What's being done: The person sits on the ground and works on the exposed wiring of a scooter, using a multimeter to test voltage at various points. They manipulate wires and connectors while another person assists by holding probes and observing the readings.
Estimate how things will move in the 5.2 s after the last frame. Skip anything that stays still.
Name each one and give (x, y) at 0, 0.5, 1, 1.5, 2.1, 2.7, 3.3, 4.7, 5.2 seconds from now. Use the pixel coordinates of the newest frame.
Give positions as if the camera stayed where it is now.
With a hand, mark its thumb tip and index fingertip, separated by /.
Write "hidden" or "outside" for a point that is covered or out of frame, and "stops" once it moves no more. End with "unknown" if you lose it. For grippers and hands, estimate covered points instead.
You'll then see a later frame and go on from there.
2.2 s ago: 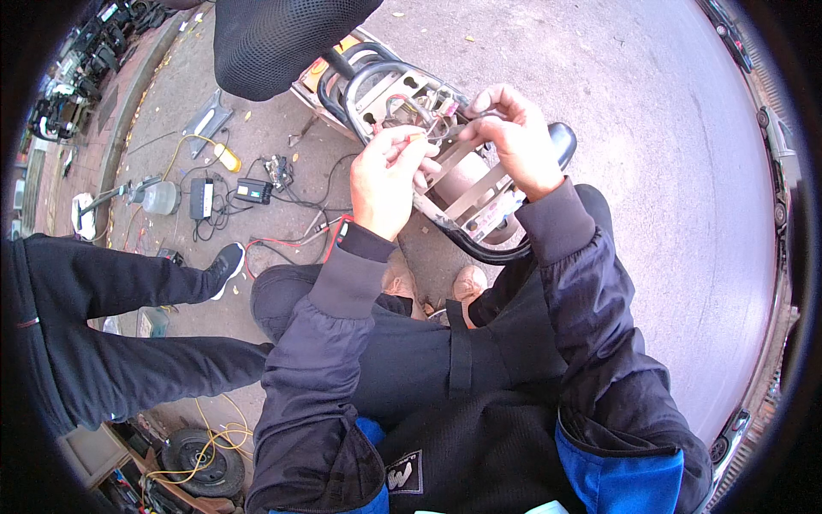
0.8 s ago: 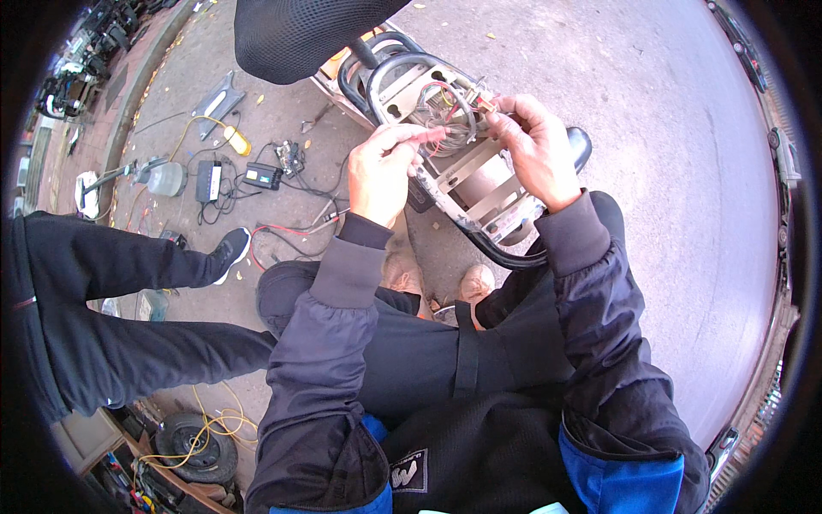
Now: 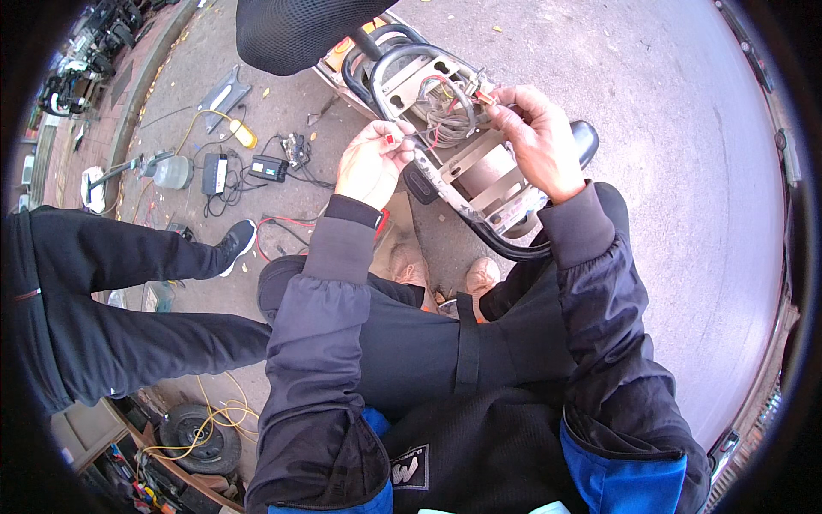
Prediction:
red digital multimeter: (380, 226) (380, 226) (380, 226) (380, 226) (366, 232) (222, 197) hidden (273, 185) (501, 186)
test probe with red lead: (332, 211) (332, 211) (332, 211) (332, 211) (332, 211) (332, 211) hidden (717, 250) (645, 220)
test probe with black lead: (327, 203) (327, 203) (327, 203) (327, 203) (327, 203) (327, 203) hidden (705, 252) (634, 239)
red wire connector socket: (484, 96) (483, 98) (486, 100) (489, 112) (493, 111) (484, 109) hidden hidden hidden
red wire connector plug: (389, 137) (392, 124) (405, 111) (405, 111) (405, 111) (405, 111) hidden hidden hidden
left hand: (395, 136)/(390, 136) (392, 132)/(391, 124) (351, 114)/(357, 106) (233, 175)/(235, 167) (371, 253)/(355, 240) (220, 223)/(211, 209) unknown
right hand: (492, 112)/(489, 104) (493, 114)/(491, 105) (496, 113)/(492, 103) (511, 121)/(502, 109) (519, 124)/(510, 110) (499, 119)/(488, 107) (353, 414)/(293, 313) (742, 234)/(730, 237) (742, 269)/(680, 264)

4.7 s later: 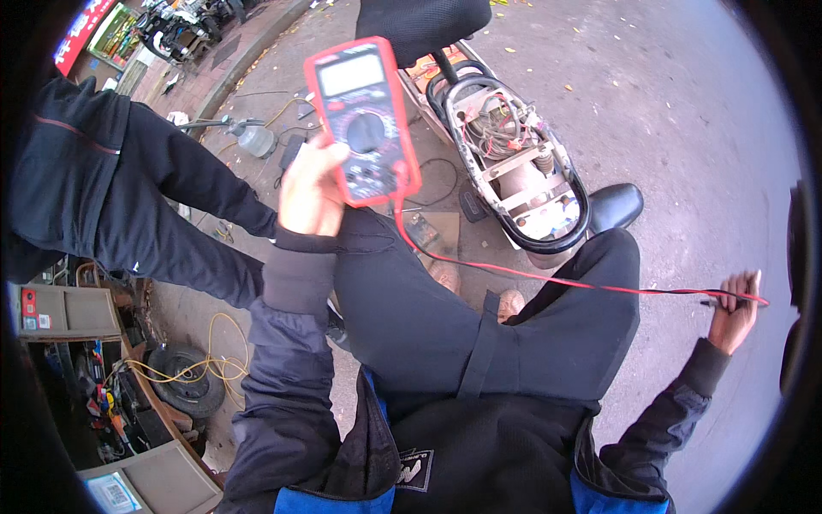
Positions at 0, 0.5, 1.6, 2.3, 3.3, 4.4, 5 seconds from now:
red digital multimeter: (362, 123) (527, 183) (543, 172) (562, 204) (512, 186) (365, 242) (365, 242)
test probe with red lead: (732, 297) (662, 256) (536, 225) (562, 254) (549, 254) (670, 222) (582, 267)
test probe with black lead: (722, 305) (653, 283) (532, 234) (557, 261) (549, 263) (665, 244) (587, 242)
left hand: (337, 150)/(346, 126) (498, 185)/(511, 171) (514, 216)/(502, 166) (539, 250)/(529, 199) (498, 221)/(508, 182) (319, 253)/(309, 240) (514, 217)/(526, 202)
right hand: (759, 280)/(746, 282) (736, 257)/(671, 250) (540, 221)/(554, 224) (561, 249)/(573, 253) (564, 250)/(563, 235) (721, 233)/(671, 214) (556, 254)/(549, 228)

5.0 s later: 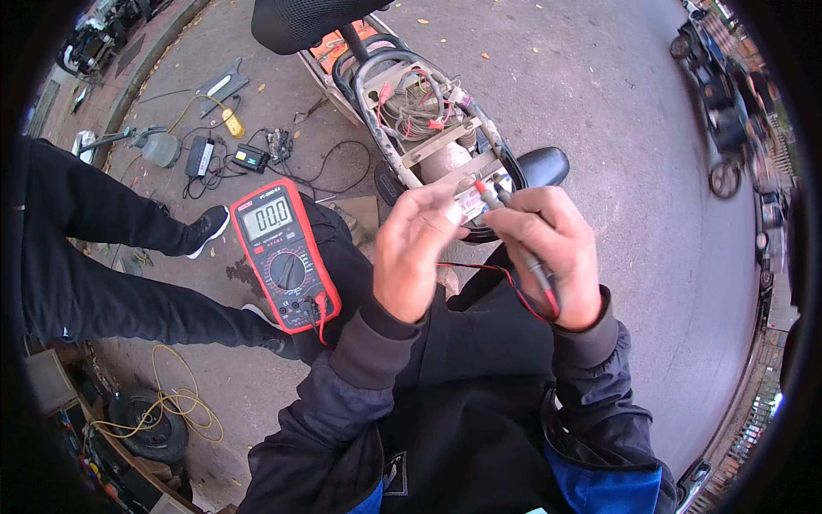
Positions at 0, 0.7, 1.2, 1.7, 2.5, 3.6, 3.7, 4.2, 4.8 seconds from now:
test probe with red lead: (516, 239) (397, 184) (397, 163) (495, 258) (481, 169) (510, 185) (523, 182) (573, 173) (594, 227)
test probe with black lead: (516, 212) (597, 163) (627, 184) hidden hidden hidden (486, 170) (423, 169) (461, 172)
left hand: (447, 210)/(458, 190) (341, 141)/(341, 121) (335, 146)/(341, 105) (469, 196)/(489, 155) (465, 128)/(497, 128) (456, 135)/(502, 125) (501, 160)/(522, 143) (429, 134)/(467, 146) (432, 129)/(467, 112)
right hand: (501, 246)/(492, 221) (566, 137)/(579, 125) (598, 159)/(613, 159) (497, 252)/(477, 190) (466, 178)/(461, 145) (526, 213)/(513, 168) (508, 212)/(522, 146) (573, 179)/(553, 160) (586, 246)/(570, 208)

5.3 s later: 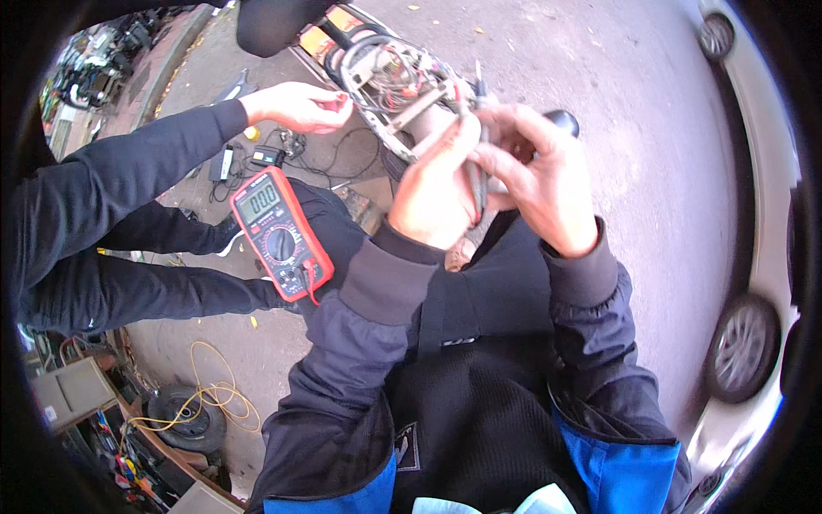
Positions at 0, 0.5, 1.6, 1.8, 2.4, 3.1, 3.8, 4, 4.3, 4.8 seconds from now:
test probe with red lead: (470, 161) (381, 163) (362, 152) (360, 131) (372, 108) (373, 112) (372, 99) (373, 100) (372, 101) (378, 97)
test probe with black lead: (482, 113) (585, 148) (421, 84) (473, 58) (482, 88) (479, 94) (450, 81) (452, 79) stops
red wire connector socket: hidden hidden (418, 92) (439, 66) (431, 82) (397, 98) (429, 85) (434, 82) stops
left hand: (463, 112)/(501, 106) (376, 142)/(365, 117) (382, 118)/(381, 110) (384, 99)/(386, 94) (387, 88)/(416, 91) (355, 108)/(381, 99) (377, 83)/(421, 83) (378, 80)/(422, 79) (381, 79)/(414, 73) (398, 75)/(418, 69)
right hand: (474, 154)/(480, 125) (609, 170)/(590, 122) (421, 94)/(418, 86) (446, 73)/(433, 66) (484, 60)/(456, 55) (451, 79)/(441, 76) (436, 98)/(436, 74) (443, 91)/(441, 66) stops

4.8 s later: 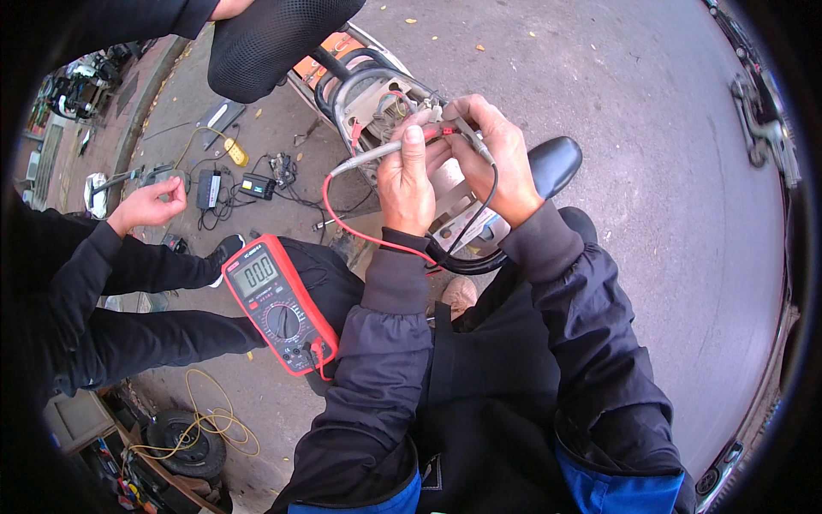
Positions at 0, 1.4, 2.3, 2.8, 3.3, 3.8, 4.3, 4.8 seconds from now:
test probe with red lead: (381, 150) (412, 165) (428, 152) stops
test probe with black lead: (471, 137) (510, 181) (517, 167) stops
left hand: (406, 127)/(427, 114) (441, 142)/(450, 136) (451, 139)/(453, 136) stops
right hand: (459, 140)/(454, 114) (484, 173)/(480, 158) (487, 159)/(484, 149) stops

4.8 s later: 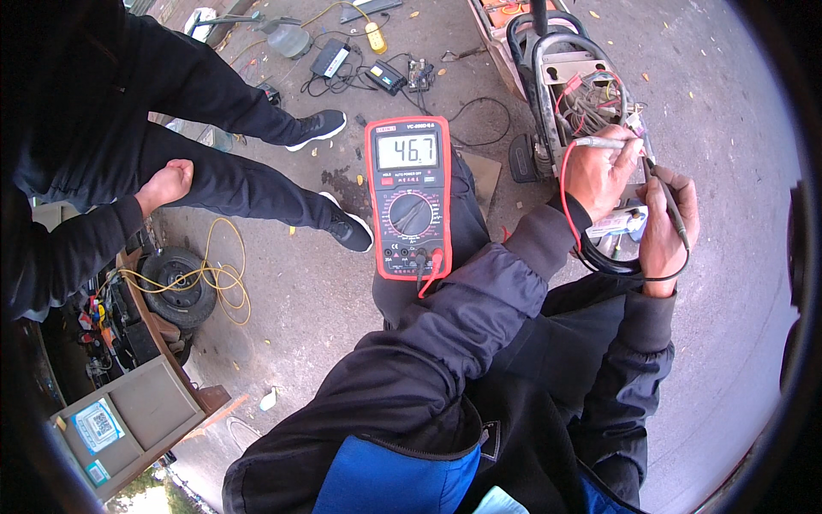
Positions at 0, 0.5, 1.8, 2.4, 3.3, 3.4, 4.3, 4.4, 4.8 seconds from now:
test probe with red lead: (606, 143) (607, 143) (605, 143) (605, 143) (585, 138) (576, 139) (528, 89) (538, 72) (571, 127)
test probe with black lead: (670, 206) (671, 206) (671, 205) (678, 210) (690, 219) (691, 219) (646, 132) (644, 122) (633, 135)
red wire connector plug: (572, 84) (572, 84) (572, 84) (572, 84) (572, 84) (572, 84) (572, 84) (570, 82) (596, 107)
left hand: (633, 146)/(631, 143) (634, 146)/(630, 146) (633, 146)/(631, 144) (633, 143)/(631, 144) (623, 137)/(624, 134) (611, 132)/(616, 130) (538, 89)/(540, 70) (547, 83)/(549, 71) (588, 113)/(587, 104)

